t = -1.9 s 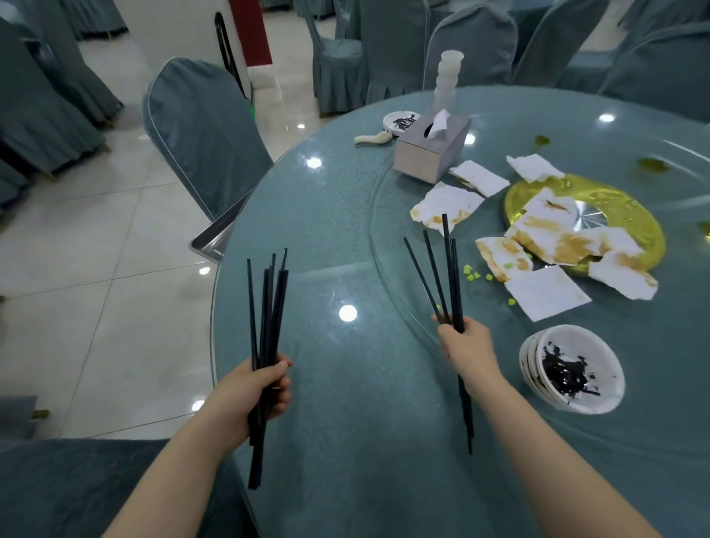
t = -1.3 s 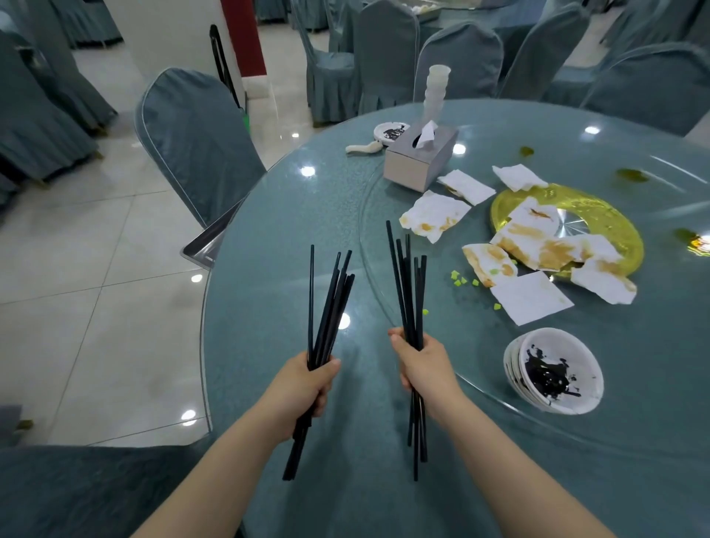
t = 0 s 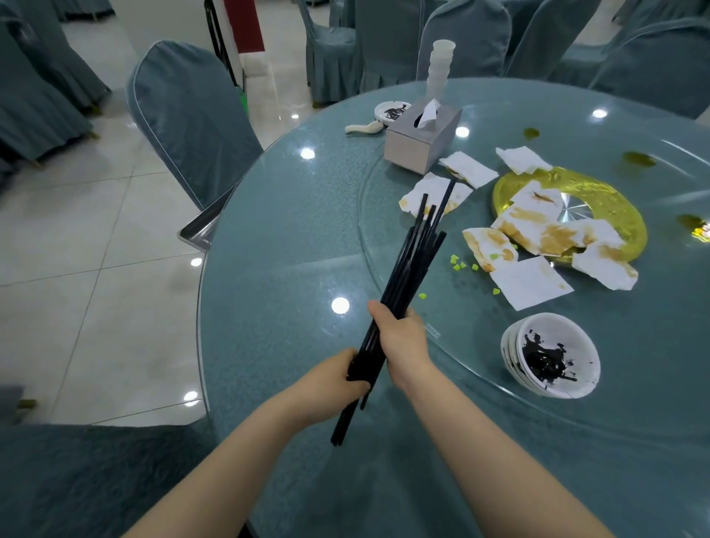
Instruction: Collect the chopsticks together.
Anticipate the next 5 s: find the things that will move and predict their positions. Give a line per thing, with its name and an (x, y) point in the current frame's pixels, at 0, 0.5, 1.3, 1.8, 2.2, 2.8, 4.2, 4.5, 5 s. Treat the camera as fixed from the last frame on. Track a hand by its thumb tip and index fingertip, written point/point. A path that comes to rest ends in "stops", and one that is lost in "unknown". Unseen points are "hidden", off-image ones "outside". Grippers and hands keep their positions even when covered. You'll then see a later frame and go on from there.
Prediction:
bundle of black chopsticks: (392, 311) (382, 272) (341, 311) (367, 316) (367, 328) (132, 447) outside outside outside
stack of white bowls: (551, 355) (551, 355) (551, 355) (551, 355) (551, 352) (470, 400) outside outside (23, 211)
left hand: (363, 380)/(370, 366) (337, 310)/(327, 284) (357, 292)/(346, 292) (381, 304)/(372, 309) (363, 290)/(361, 306) (191, 324)/(181, 361) outside outside outside
right hand: (369, 303)/(376, 314) (354, 291)/(358, 301) (351, 357)/(358, 334) (479, 396)/(487, 384) (569, 365)/(549, 375) (469, 431)/(456, 419) outside outside (58, 244)/(59, 249)

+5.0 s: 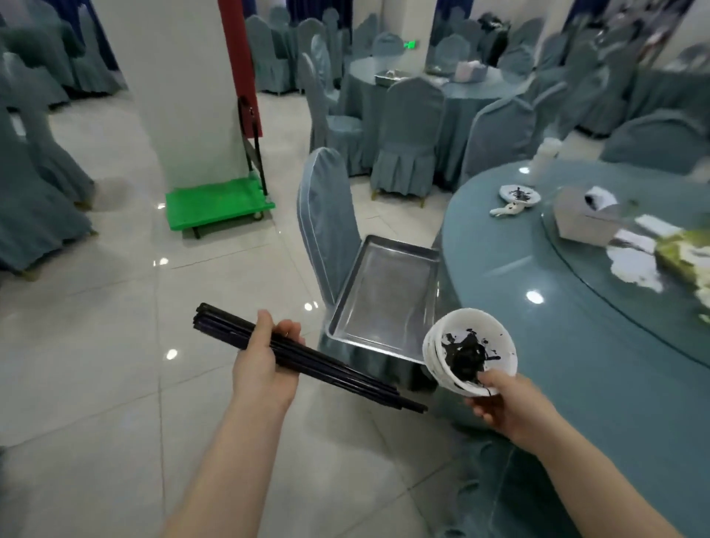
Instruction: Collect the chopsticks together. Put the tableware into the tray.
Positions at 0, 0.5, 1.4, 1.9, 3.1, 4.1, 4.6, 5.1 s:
bundle of black chopsticks: (302, 358) (396, 237) (459, 251) (480, 246) (499, 244) stops
stack of white bowls: (470, 352) (532, 284) (527, 239) (529, 219) stops
steel tray: (388, 300) (388, 300) (388, 300) (388, 300) (388, 300) (388, 300) (391, 274) (372, 265)
left hand: (267, 308)/(278, 323) (388, 198)/(390, 208) (459, 220)/(462, 221) (489, 221)/(490, 224) (430, 230)/(437, 233) (293, 292)/(300, 294) (285, 309)/(293, 310) (320, 294)/(312, 305)
right hand: (476, 380)/(469, 385) (531, 311)/(524, 314) (526, 257)/(522, 260) (529, 229)/(529, 231) (491, 241)/(486, 239) (384, 341)/(381, 344) (381, 339)/(378, 341) (358, 328)/(358, 325)

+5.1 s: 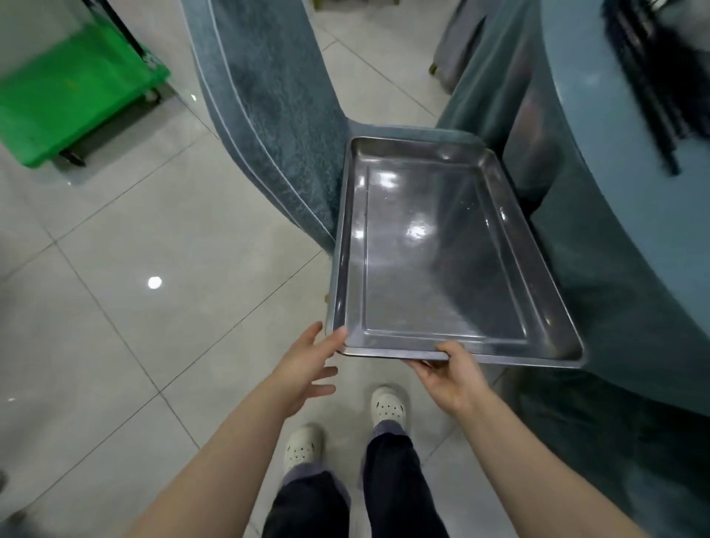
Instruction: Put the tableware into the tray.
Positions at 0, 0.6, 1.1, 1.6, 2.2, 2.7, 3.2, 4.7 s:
steel tray: (446, 251) (433, 327) (477, 332) (628, 394) outside outside outside outside
left hand: (345, 327)/(328, 326) (275, 377)/(290, 338) (256, 341)/(267, 294) (438, 381)/(446, 340) outside outside outside outside
right hand: (426, 347)/(424, 339) (405, 513)/(398, 507) outside outside outside outside outside outside

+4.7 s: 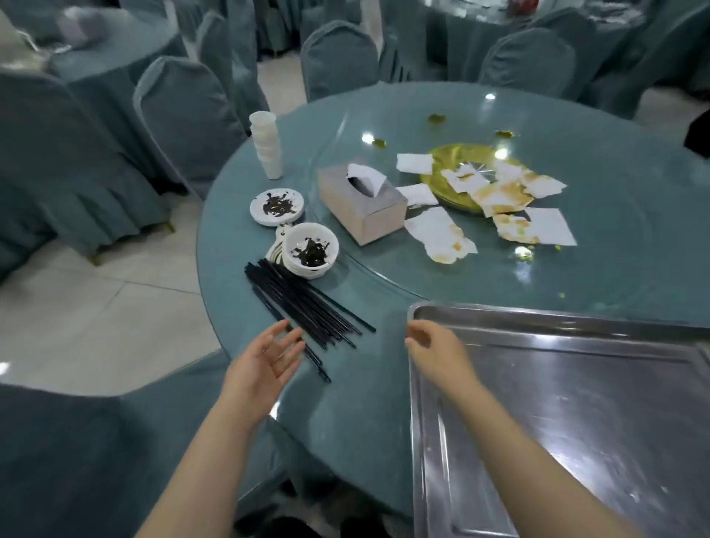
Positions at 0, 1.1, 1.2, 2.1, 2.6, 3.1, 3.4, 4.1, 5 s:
bundle of black chopsticks: (302, 306) (285, 314) (285, 320) (289, 350) (401, 335) (529, 368) (499, 351) (498, 339) (498, 339)
stack of white bowls: (309, 251) (309, 251) (309, 251) (309, 251) (309, 251) (309, 251) (309, 251) (309, 251) (340, 273)
bunch of white spoons: (277, 243) (277, 243) (277, 243) (277, 243) (277, 243) (277, 243) (277, 243) (277, 243) (291, 250)
left hand: (273, 336)/(289, 324) (238, 340)/(251, 318) (247, 339)/(259, 306) (272, 343)/(279, 334) (338, 345)/(353, 332) (430, 391)/(415, 325) (428, 380)/(413, 322) (285, 316)/(287, 300) (272, 262)/(271, 264)
right hand: (407, 341)/(405, 324) (305, 345)/(310, 313) (318, 352)/(313, 311) (318, 378)/(322, 364) (451, 368)/(441, 349) (563, 385)/(560, 376) (519, 366)/(528, 345) (365, 299)/(371, 288) (356, 287)/(351, 280)

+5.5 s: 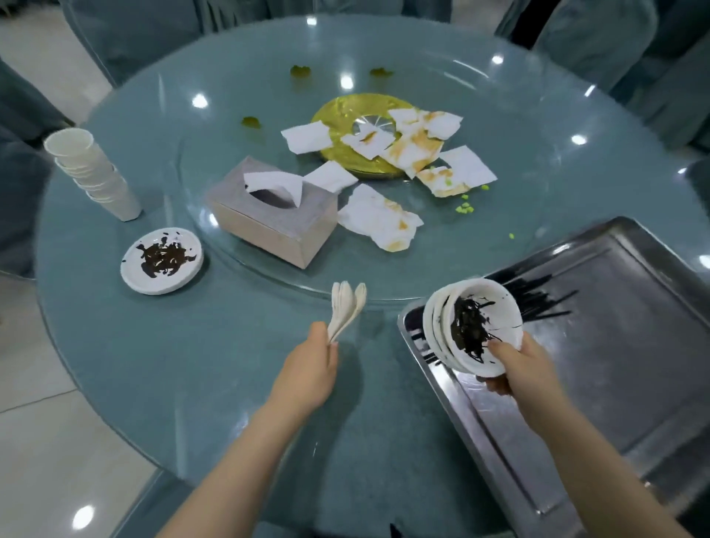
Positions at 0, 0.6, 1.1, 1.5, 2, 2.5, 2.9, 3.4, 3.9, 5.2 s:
stack of white bowls: (474, 326) (575, 333) stops
bunch of white spoons: (345, 310) (503, 350) (495, 365) (488, 364) stops
stack of small white plates: (162, 261) (162, 261) (162, 261) (162, 261) (162, 261) (162, 259) (163, 262) (166, 262) (246, 299) outside
stack of white paper cups: (94, 174) (94, 174) (94, 174) (94, 174) (94, 174) (94, 174) (102, 170) (33, 212) (91, 229) (617, 252)
left hand: (333, 340)/(321, 347) (472, 367)/(474, 368) (476, 371)/(465, 350) (324, 380)/(319, 355) (145, 381)/(144, 365) (104, 284)/(81, 273) (133, 189)/(105, 172) (75, 232)/(54, 217) (128, 264)/(110, 242) (630, 278)/(603, 239)
right hand: (490, 346)/(485, 338) (594, 345)/(584, 353) (563, 383)/(554, 395) (458, 353)/(454, 367) (268, 312)/(268, 318) (187, 259)/(196, 265) (186, 261)/(197, 263) (190, 261)/(201, 264) (274, 304)/(285, 303) outside

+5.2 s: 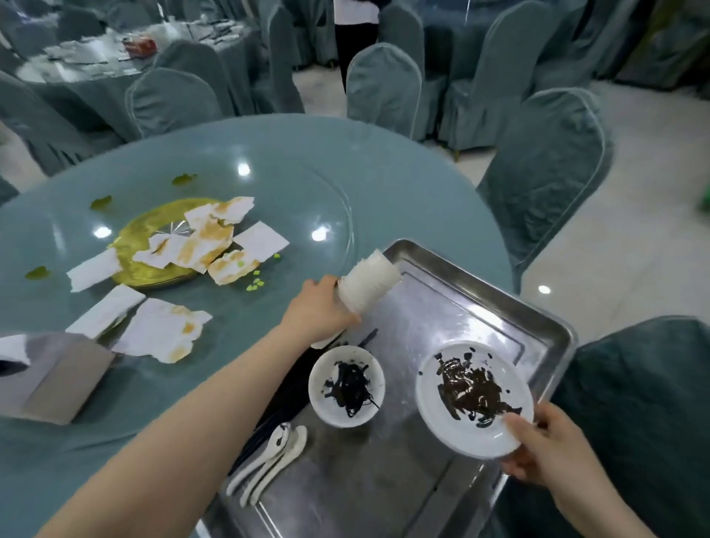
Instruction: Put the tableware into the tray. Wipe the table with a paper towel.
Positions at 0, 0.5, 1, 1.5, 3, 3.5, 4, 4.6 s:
stack of small white plates: (474, 398) (469, 430) (384, 500) (306, 518) (201, 512) (201, 512) (201, 512) hidden
stack of white paper cups: (357, 291) (355, 318) (354, 324) stops
glass turntable with gold center: (177, 238) (177, 238) (177, 238) (177, 238) (177, 238) (177, 238) (124, 244) (68, 250)
left hand: (361, 316)/(340, 284) (334, 316)/(321, 297) (205, 430)/(208, 405) outside outside outside outside outside
right hand: (504, 419)/(510, 413) (504, 445)/(510, 443) (420, 502)/(429, 495) (348, 516)/(353, 513) (152, 402)/(157, 387) (155, 408)/(156, 381) (81, 425)/(81, 412) (54, 355)/(55, 339)

